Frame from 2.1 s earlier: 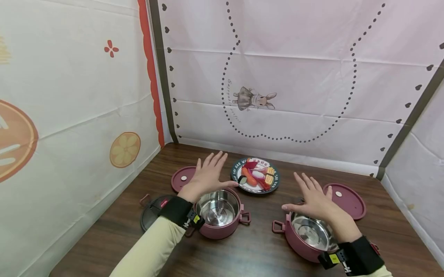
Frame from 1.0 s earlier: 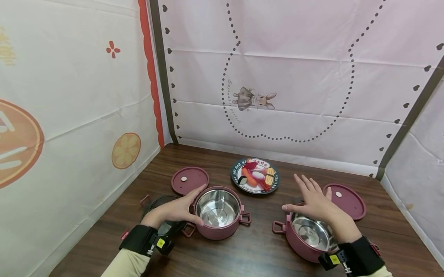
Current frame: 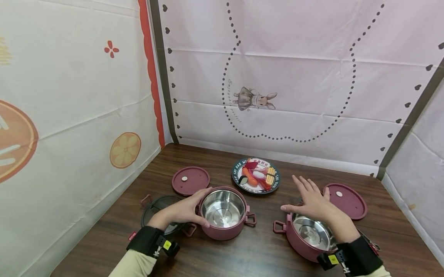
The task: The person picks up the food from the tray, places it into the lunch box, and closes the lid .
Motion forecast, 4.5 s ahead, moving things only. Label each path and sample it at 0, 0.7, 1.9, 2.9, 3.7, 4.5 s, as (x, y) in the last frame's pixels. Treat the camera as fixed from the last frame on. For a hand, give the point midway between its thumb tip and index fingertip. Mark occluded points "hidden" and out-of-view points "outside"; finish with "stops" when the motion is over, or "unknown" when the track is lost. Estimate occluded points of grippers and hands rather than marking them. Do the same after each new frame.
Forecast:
metal tongs: hidden (344, 224) (344, 224) (342, 213) (308, 165) (259, 167)

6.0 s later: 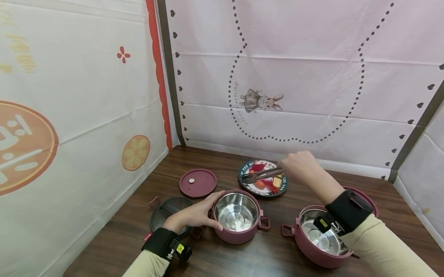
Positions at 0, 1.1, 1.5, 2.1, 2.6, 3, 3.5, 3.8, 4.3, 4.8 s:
metal tongs: (266, 174) (275, 183) (290, 178) (291, 186) (293, 183) (293, 178) (282, 178) (276, 181) (277, 181) (284, 172)
toy sushi roll: (248, 179) (226, 211) stops
red toy meat piece: (271, 187) (271, 187) (271, 187) (271, 187) (276, 184) (272, 177) (254, 176) (246, 179) (247, 218) (247, 218)
right hand: (273, 173) (284, 183) (297, 183) (296, 193) (297, 192) (297, 183) (288, 183) (283, 185) (282, 184) (289, 178)

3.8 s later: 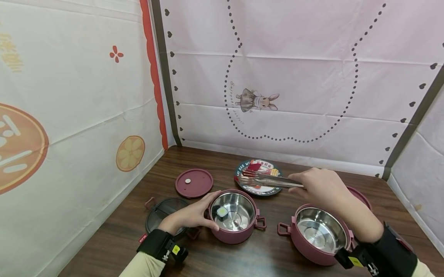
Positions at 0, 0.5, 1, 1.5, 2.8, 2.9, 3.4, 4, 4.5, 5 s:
metal tongs: (272, 181) (272, 180) (279, 172) (280, 170) (275, 178) (275, 175) (274, 171) (266, 186) (266, 189) (269, 181)
red toy meat piece: (242, 179) (243, 218) stops
purple and white toy vegetable: (262, 177) (262, 177) (262, 177) (262, 177) (261, 176) (260, 174) (252, 166) (234, 183) (229, 221) (229, 221)
right hand: (278, 184) (277, 184) (284, 177) (284, 174) (282, 183) (282, 182) (280, 178) (271, 191) (271, 194) (273, 186)

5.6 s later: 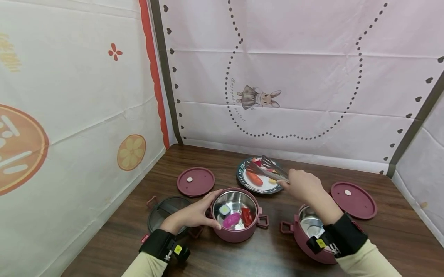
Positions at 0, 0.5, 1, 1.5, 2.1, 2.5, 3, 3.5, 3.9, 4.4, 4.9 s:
metal tongs: (271, 171) (265, 180) (265, 181) (267, 181) (267, 181) (268, 195) (269, 202) (269, 201) (270, 198) (270, 200) (270, 202)
orange toy sausage: (254, 178) (254, 178) (253, 176) (254, 171) (248, 168) (244, 181) (239, 209) stops
right hand: (276, 181) (268, 192) (268, 195) (271, 193) (272, 195) (272, 207) (272, 213) stops

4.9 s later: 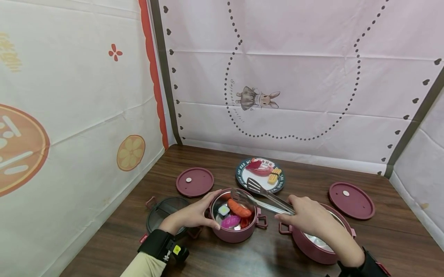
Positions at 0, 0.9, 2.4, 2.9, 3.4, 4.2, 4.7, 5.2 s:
metal tongs: (269, 202) (269, 202) (275, 180) (273, 160) (276, 159) (281, 168) (277, 171) (275, 169)
right hand: (271, 212) (273, 214) (279, 193) (274, 174) (275, 171) (284, 178) stops

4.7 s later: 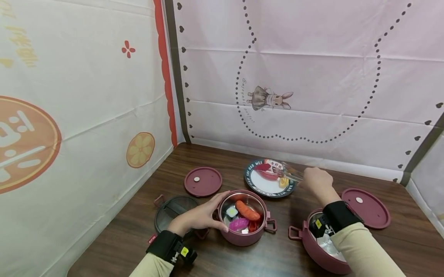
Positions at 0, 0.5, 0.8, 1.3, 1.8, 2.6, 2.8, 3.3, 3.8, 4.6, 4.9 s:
metal tongs: (288, 174) (286, 172) (289, 170) (292, 165) (285, 177) (278, 214) (278, 216) (279, 216) (283, 215) stops
small pink toy food piece: (280, 172) (278, 170) (278, 167) (276, 162) (264, 170) (249, 210) (244, 231) stops
right hand: (293, 183) (293, 181) (293, 181) (293, 176) (286, 185) (283, 222) (283, 223) (284, 223) (290, 223) (292, 227) (293, 227)

